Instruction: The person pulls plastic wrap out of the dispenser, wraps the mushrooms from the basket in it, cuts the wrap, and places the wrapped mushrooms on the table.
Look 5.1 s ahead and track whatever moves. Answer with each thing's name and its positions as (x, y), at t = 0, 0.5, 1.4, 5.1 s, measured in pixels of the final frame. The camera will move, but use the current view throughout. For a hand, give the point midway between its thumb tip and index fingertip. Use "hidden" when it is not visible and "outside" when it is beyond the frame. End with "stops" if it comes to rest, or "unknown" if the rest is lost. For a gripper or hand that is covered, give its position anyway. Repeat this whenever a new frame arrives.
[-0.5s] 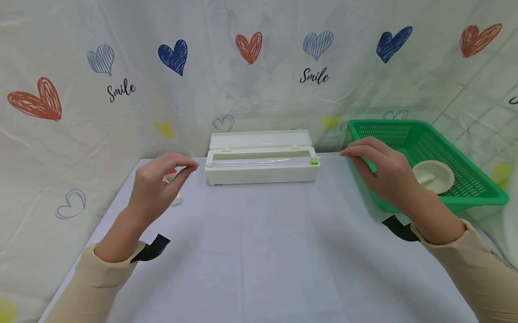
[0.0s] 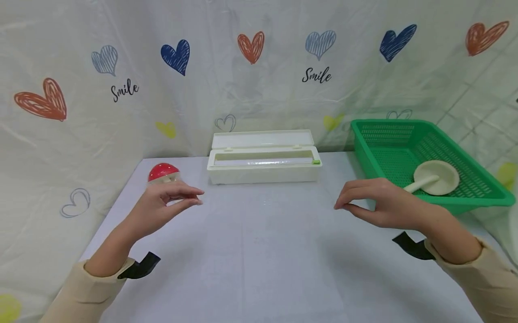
clear plastic wrap sheet: (267, 188) (265, 208) (265, 211) (267, 213)
left hand: (205, 201) (219, 229) (225, 228) (226, 229)
right hand: (348, 212) (337, 245) (328, 256) unknown

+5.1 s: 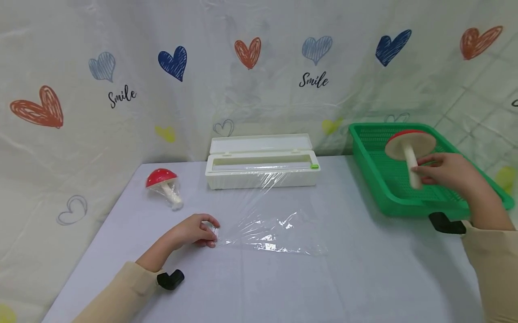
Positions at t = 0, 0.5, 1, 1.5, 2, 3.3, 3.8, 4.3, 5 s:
red-capped toy mushroom: hidden (366, 147) (299, 174) (252, 205) (249, 213) (248, 207) (247, 207) (247, 199) (247, 192)
clear plastic wrap sheet: (265, 217) (266, 217) (264, 216) (264, 221) (264, 221) (264, 214) (262, 207) (262, 198) (261, 190)
left hand: (224, 234) (224, 234) (223, 233) (224, 234) (225, 245) (231, 227) (227, 211) (227, 209) (228, 190)

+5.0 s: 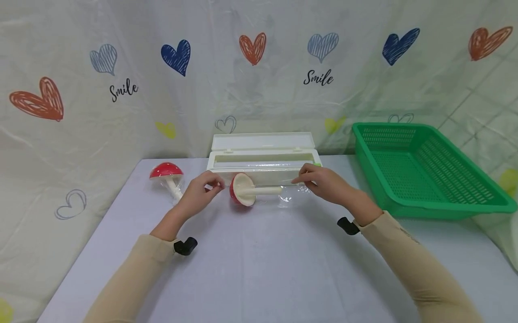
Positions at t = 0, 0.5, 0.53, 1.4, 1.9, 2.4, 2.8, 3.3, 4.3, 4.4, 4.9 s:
red-capped toy mushroom: (249, 190) (248, 189) (248, 189) (248, 191) (248, 189) (251, 186) (251, 184) (249, 179) (248, 171) (249, 171) (246, 166)
clear plastic wrap sheet: (263, 188) (262, 187) (262, 187) (262, 190) (261, 188) (266, 183) (267, 181) (265, 175) (265, 170) stops
left hand: (230, 188) (233, 184) (234, 185) (239, 192) (239, 191) (250, 188) (253, 184) (249, 179) (249, 168) stops
right hand: (308, 184) (293, 183) (291, 185) (285, 195) (283, 194) (287, 192) (289, 189) (287, 181) (289, 172) stops

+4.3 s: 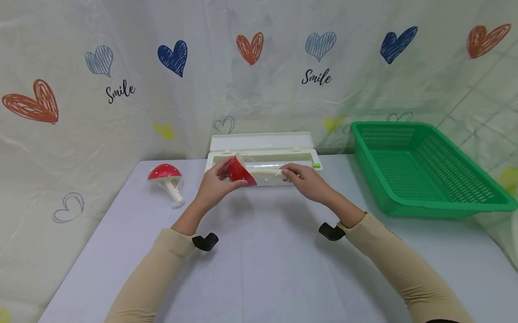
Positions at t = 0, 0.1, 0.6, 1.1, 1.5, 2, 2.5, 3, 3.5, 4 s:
red-capped toy mushroom: (247, 172) (247, 171) (245, 167) (244, 163) (243, 160) (243, 158) (242, 156) stops
clear plastic wrap sheet: (264, 170) (264, 170) (263, 169) (263, 165) (263, 162) (262, 159) stops
left hand: (247, 169) (247, 168) (247, 166) (246, 162) (245, 158) (244, 157) (243, 154) stops
right hand: (288, 172) (288, 171) (288, 169) (288, 165) (290, 161) (290, 160) (291, 156) (292, 154) stops

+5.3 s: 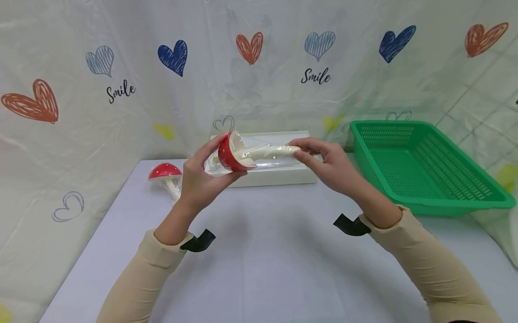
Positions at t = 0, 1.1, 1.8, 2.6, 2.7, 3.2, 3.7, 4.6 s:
red-capped toy mushroom: (242, 153) (248, 167) (252, 194) (251, 199) (249, 197) (252, 198) (250, 188) (252, 187)
clear plastic wrap sheet: (263, 155) (269, 167) (269, 188) (265, 188) (265, 187) (266, 189) (266, 183) (266, 181)
left hand: (242, 151) (249, 169) (253, 193) (247, 197) (246, 196) (242, 183) (249, 190) (251, 187)
right hand: (298, 151) (303, 163) (298, 187) (285, 198) (285, 200) (286, 196) (286, 190) (287, 188)

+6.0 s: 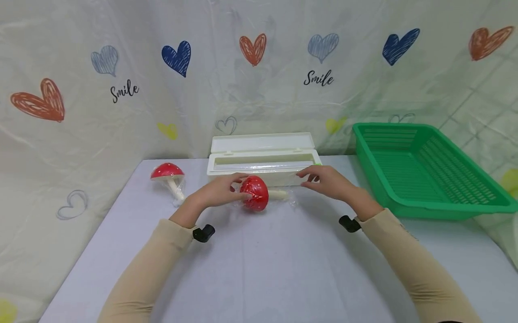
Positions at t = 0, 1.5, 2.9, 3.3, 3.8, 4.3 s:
red-capped toy mushroom: (259, 194) (251, 184) stops
clear plastic wrap sheet: (271, 190) (290, 194) stops
left hand: (257, 187) (327, 170) (315, 167) (312, 167) (309, 168) (307, 168)
right hand: (307, 182) (320, 164) (321, 164) unknown

